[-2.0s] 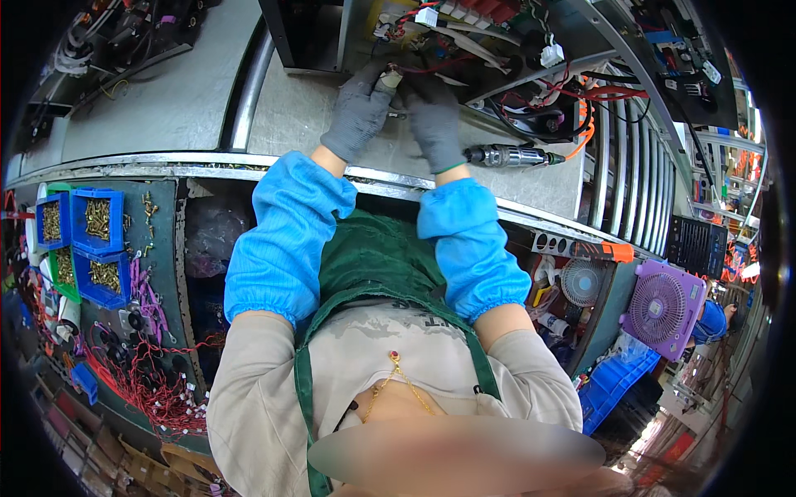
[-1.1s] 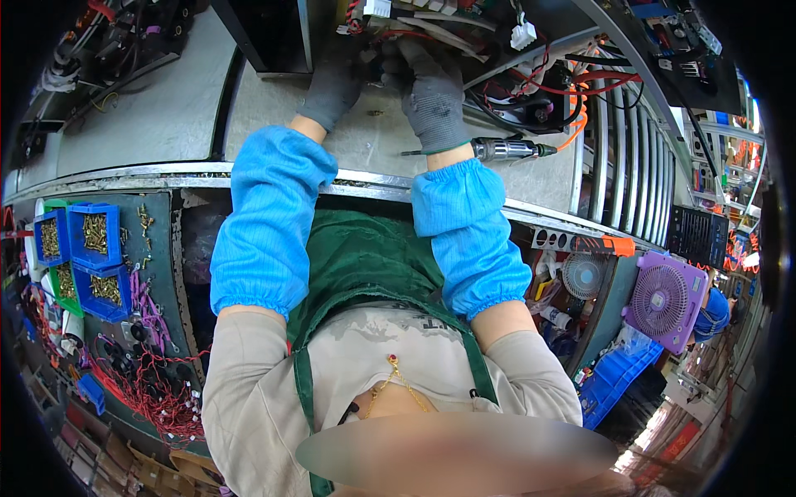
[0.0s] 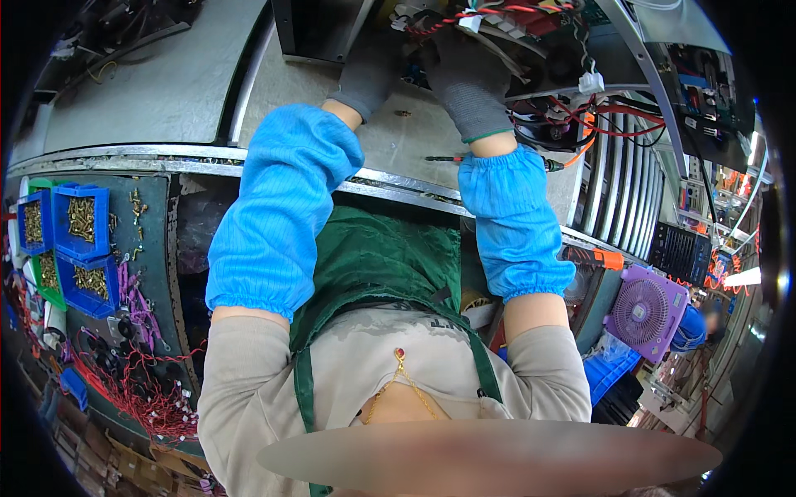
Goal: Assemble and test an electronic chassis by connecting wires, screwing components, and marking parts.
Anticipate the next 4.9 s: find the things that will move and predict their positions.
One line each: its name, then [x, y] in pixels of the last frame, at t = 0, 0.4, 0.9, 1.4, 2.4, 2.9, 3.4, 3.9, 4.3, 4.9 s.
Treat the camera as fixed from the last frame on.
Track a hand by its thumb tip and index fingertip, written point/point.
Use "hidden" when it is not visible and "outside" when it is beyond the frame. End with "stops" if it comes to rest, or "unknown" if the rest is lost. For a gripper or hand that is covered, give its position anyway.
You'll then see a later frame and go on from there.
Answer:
silver pneumatic screwdriver with orange coiled hose: [545, 163] [545, 163] [545, 163] [545, 163] [545, 163] [527, 172] [484, 247] [471, 203] [473, 196] [464, 194]
left hand: [396, 61]/[401, 51] [405, 63]/[409, 53] [415, 66]/[416, 59] [419, 61]/[417, 56] [425, 66]/[420, 59] [433, 58]/[427, 56] [439, 62]/[434, 55] [439, 62]/[433, 57] [437, 63]/[435, 58] [432, 64]/[428, 55]
right hand: [423, 45]/[433, 32] [429, 58]/[442, 50] [433, 54]/[451, 52] [437, 50]/[451, 48] [453, 89]/[463, 71] [532, 184]/[532, 155] [521, 281]/[482, 210] [470, 201]/[475, 151] [468, 196]/[475, 148] [443, 197]/[458, 142]

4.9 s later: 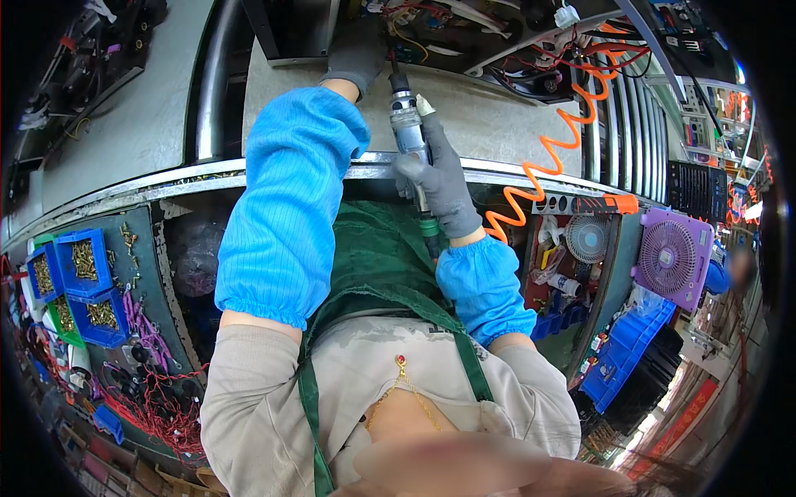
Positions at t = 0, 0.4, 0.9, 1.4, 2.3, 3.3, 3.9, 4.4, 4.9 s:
silver pneumatic screwdriver with orange coiled hose: [412, 147] [411, 145] [408, 153] [408, 151] [416, 152] [396, 147] [405, 149] [459, 211] [469, 211]
left hand: [382, 37]/[376, 30] [382, 38]/[380, 29] [379, 32]/[377, 24] [372, 33]/[370, 24] [383, 45]/[385, 28] [379, 44]/[383, 29] [374, 43]/[388, 18] [379, 33]/[380, 25] [401, 86]/[396, 78]
right hand: [409, 162]/[419, 104] [419, 150]/[424, 97] [437, 139]/[414, 100] [437, 141]/[405, 107] [429, 145]/[416, 99] [385, 139]/[407, 95] [399, 135]/[415, 92] [475, 208]/[455, 157] [478, 216]/[463, 163]

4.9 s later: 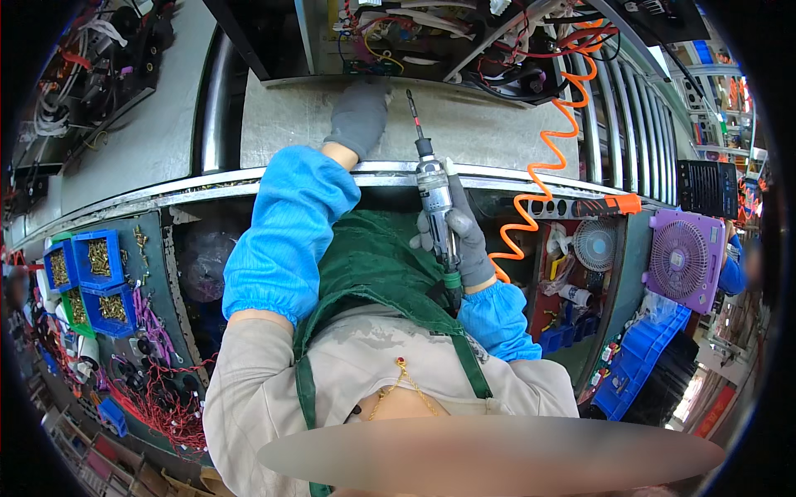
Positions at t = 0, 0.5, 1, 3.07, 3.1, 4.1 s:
silver pneumatic screwdriver with orange coiled hose: [438, 209] [425, 208] [439, 202] [443, 206] [443, 206] [418, 191]
small brass screw: [382, 97] [385, 89] [406, 75] [411, 78] [410, 79] [382, 70]
left hand: [387, 100]/[382, 92] [373, 101]/[374, 94] [376, 76]/[373, 73] [359, 56]/[359, 43] [360, 57]/[360, 43] [368, 73]/[372, 61]
right hand: [456, 216]/[447, 168] [428, 227]/[432, 168] [460, 217]/[448, 162] [462, 225]/[452, 168] [462, 225]/[452, 168] [427, 204]/[427, 150]

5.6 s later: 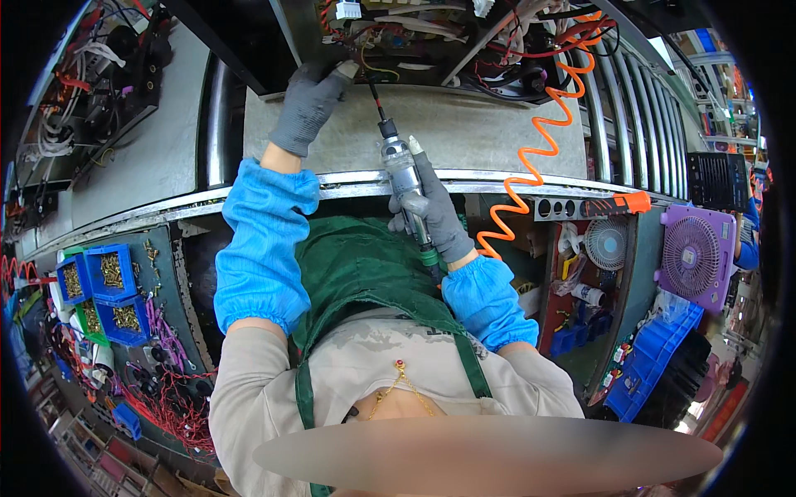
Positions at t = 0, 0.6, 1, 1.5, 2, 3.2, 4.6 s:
silver pneumatic screwdriver with orange coiled hose: [405, 186] [406, 183] [405, 184] [400, 184] [390, 184] [367, 178] [356, 170]
left hand: [352, 74]/[353, 64] [354, 70]/[354, 57] [339, 65]/[345, 51] [346, 62]/[340, 48] [323, 74]/[319, 57] [302, 72]/[301, 57] [312, 67]/[310, 53]
right hand: [407, 200]/[413, 144] [407, 199]/[413, 143] [403, 201]/[411, 144] [398, 200]/[406, 145] [387, 202]/[395, 144] [364, 198]/[374, 137] [346, 192]/[364, 130]

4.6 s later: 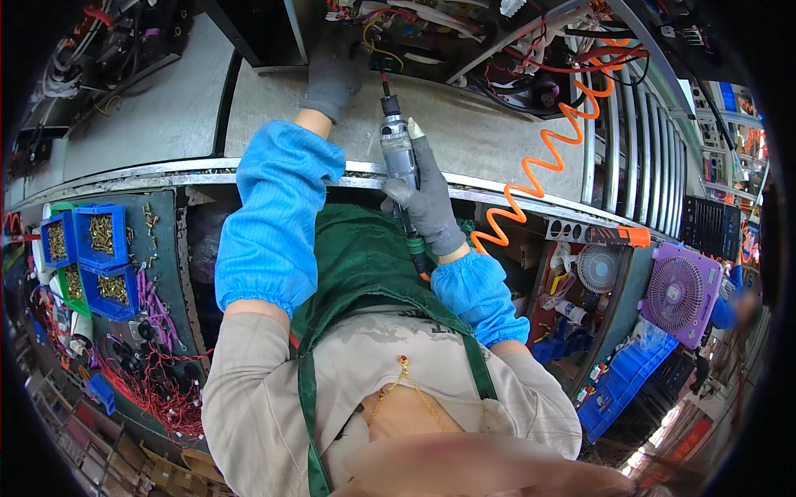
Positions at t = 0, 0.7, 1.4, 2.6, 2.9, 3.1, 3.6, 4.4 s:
silver pneumatic screwdriver with orange coiled hose: [399, 165] [369, 163] [371, 165] [399, 167] [388, 161] [380, 159] stops
left hand: [365, 48]/[365, 33] [367, 42]/[363, 28] [393, 46]/[390, 36] [411, 41]/[402, 41] unknown
right hand: [388, 186]/[411, 126] [367, 168]/[395, 118] [371, 161]/[398, 119] [416, 160]/[414, 127] [396, 154]/[410, 123] [374, 153]/[405, 122] [374, 151]/[409, 122] [358, 153]/[403, 116]

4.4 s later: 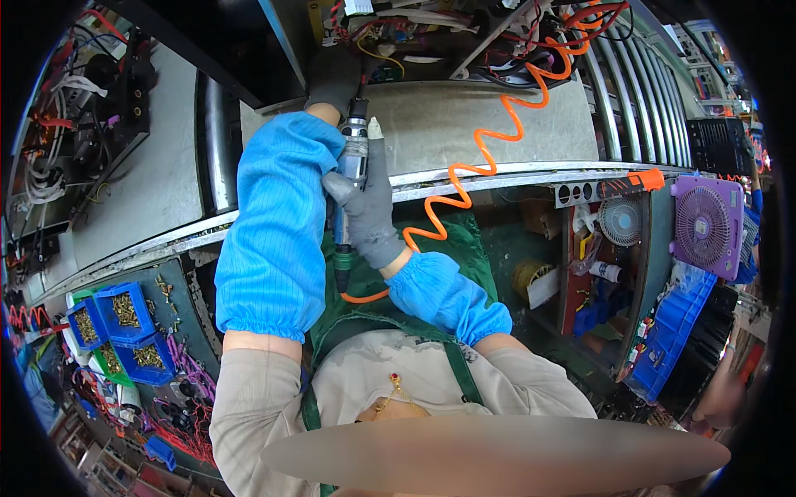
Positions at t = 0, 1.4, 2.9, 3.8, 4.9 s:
silver pneumatic screwdriver with orange coiled hose: [352, 174] [356, 179] [360, 176] [379, 175] [383, 175]
left hand: [352, 59]/[346, 62] [372, 62]/[349, 62] [348, 63]/[339, 63] [361, 70]/[350, 70] [381, 75]/[386, 82]
right hand: [332, 177]/[369, 126] [355, 162]/[374, 121] [340, 187]/[383, 118] [370, 179]/[389, 114] [379, 172]/[373, 152]

